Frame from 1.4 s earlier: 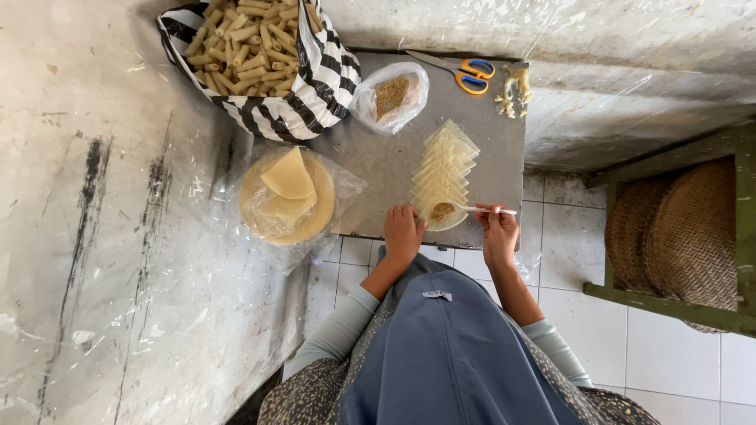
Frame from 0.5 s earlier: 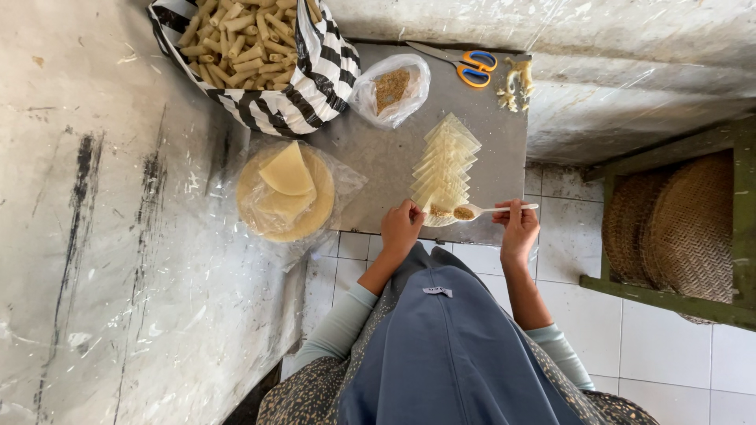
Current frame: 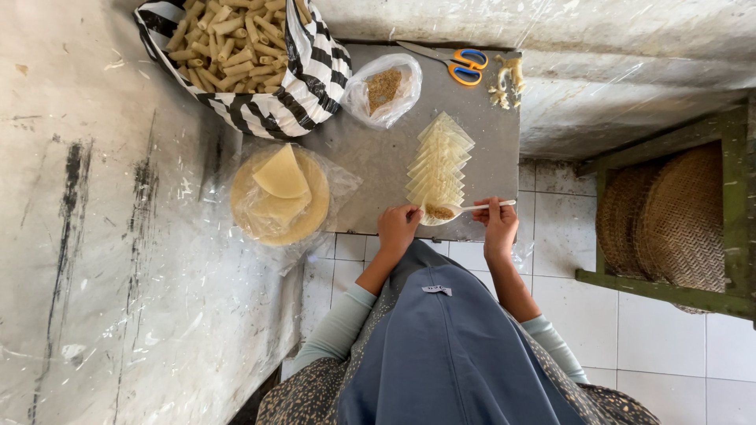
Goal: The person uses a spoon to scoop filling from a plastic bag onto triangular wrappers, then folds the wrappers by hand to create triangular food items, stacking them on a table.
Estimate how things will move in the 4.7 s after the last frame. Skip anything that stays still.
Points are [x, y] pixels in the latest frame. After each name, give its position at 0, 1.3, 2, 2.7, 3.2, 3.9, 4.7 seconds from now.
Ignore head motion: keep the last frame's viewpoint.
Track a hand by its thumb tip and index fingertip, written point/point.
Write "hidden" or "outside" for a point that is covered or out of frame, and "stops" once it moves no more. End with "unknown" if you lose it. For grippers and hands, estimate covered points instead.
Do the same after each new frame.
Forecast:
white plastic spoon: [469, 208] [465, 196] [467, 195] [466, 189] [463, 189] [489, 195] [469, 179]
triangular pastry wrapper: [438, 211] [372, 203] stops
triangular pastry wrapper: hidden [437, 206] [437, 206] [399, 224] stops
triangular pastry wrapper: hidden hidden hidden [437, 196] [436, 196] [461, 204] [459, 214]
left hand: [422, 212]/[417, 212] [421, 230]/[420, 209] [425, 233]/[419, 213] [395, 240]/[389, 226] [446, 235]/[436, 204] [465, 256]/[465, 219] [425, 198]/[418, 193]
right hand: [496, 199]/[485, 202] [487, 191]/[477, 190] [490, 192]/[481, 191] [490, 188]/[481, 186] [487, 187]/[480, 187] [517, 196]/[506, 193] [492, 179]/[481, 179]

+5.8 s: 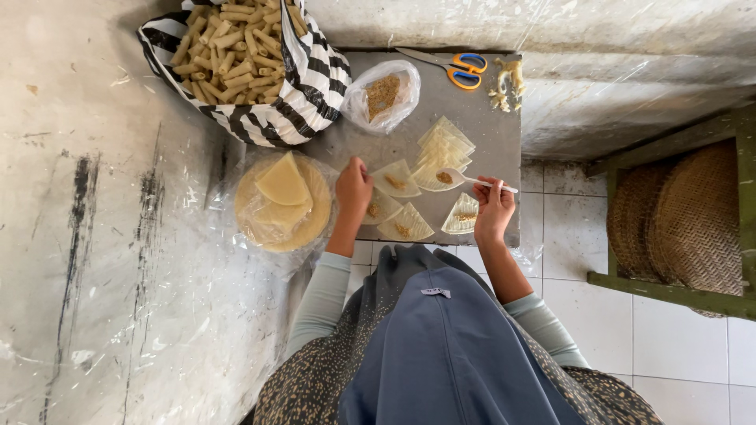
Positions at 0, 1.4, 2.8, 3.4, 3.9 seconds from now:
white plastic spoon: [474, 181] [474, 164] [380, 101] stops
triangular pastry wrapper: [405, 224] [405, 224] [405, 224] [390, 225] [388, 220]
triangular pastry wrapper: [395, 179] [363, 167] stops
triangular pastry wrapper: [437, 178] [433, 196] [418, 193] stops
left hand: [367, 175]/[363, 170] [438, 234]/[430, 213] [358, 234]/[353, 236] [383, 227]/[374, 221] [393, 235]/[391, 221]
right hand: [500, 182]/[489, 181] [503, 166]/[493, 165] [405, 95]/[424, 75] [420, 227]/[427, 220] [405, 232]/[407, 218]

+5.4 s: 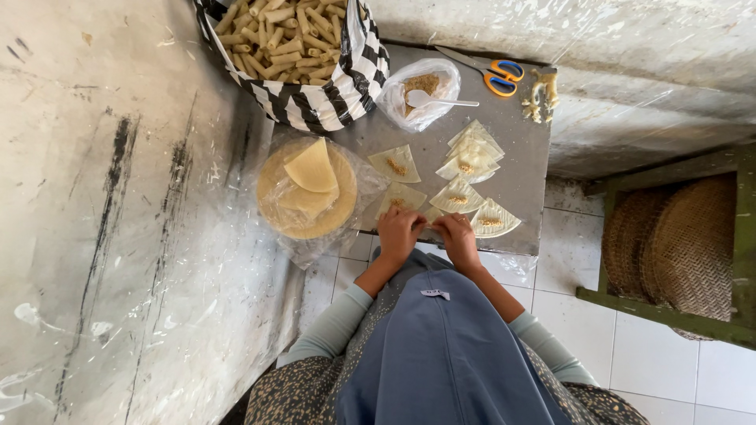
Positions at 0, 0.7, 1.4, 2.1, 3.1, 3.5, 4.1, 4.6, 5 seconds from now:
left hand: [427, 225]/[421, 221] [430, 225]/[426, 224] [403, 211]/[393, 203] [387, 213]/[377, 210] [393, 213]/[390, 210] [390, 200]/[385, 198] [387, 199]/[382, 200] [393, 206]/[387, 205] [392, 212]/[383, 205]
right hand: [435, 227]/[438, 223] [440, 229]/[439, 225] [449, 236]/[438, 212] [413, 121]/[414, 113] [400, 199]/[401, 189] [397, 197]/[398, 188] [401, 201]/[409, 196] [403, 206]/[401, 202] [414, 225]/[406, 212]

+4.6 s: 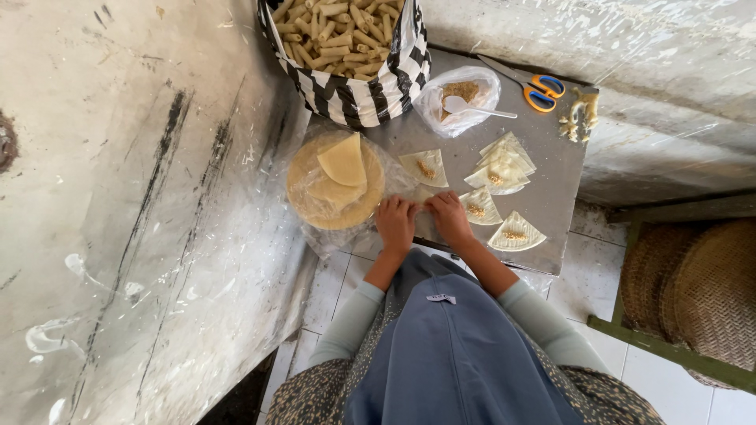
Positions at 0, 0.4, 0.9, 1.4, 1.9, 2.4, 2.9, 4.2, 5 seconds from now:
triangular pastry wrapper: [421, 203] [426, 217] [431, 203] [432, 191] [433, 176] stops
left hand: [420, 209]/[414, 207] [419, 215]/[411, 207] [414, 215]/[407, 204] [453, 210]/[440, 198] [461, 207]/[453, 201] [461, 220]/[468, 207] [466, 212]/[466, 210] [474, 202]/[469, 199] [470, 223]/[464, 219]
right hand: [429, 210]/[428, 206] [439, 230]/[431, 216] [434, 203]/[431, 185] [490, 144]/[490, 135] [495, 216]/[505, 208] [494, 213]/[503, 201] [472, 222]/[482, 202] [481, 208]/[486, 207] [477, 227]/[481, 223]

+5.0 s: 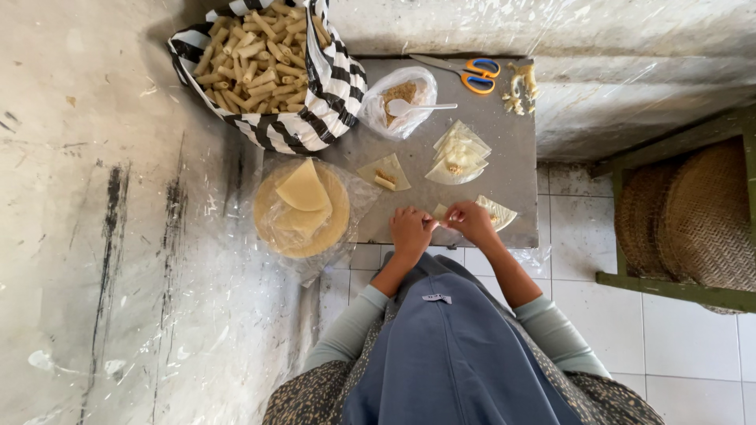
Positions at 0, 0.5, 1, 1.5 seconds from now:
triangular pastry wrapper: [384, 182] [385, 196] [377, 191] [358, 191]
triangular pastry wrapper: [439, 218] [437, 213] [436, 211] [417, 200]
left hand: [435, 222]/[429, 220] [398, 200]/[389, 191] [385, 191]/[369, 190] [368, 189]/[354, 182]
right hand: [444, 224]/[447, 219] [450, 225]/[441, 199] [441, 218]/[436, 209] [422, 198]/[419, 191]

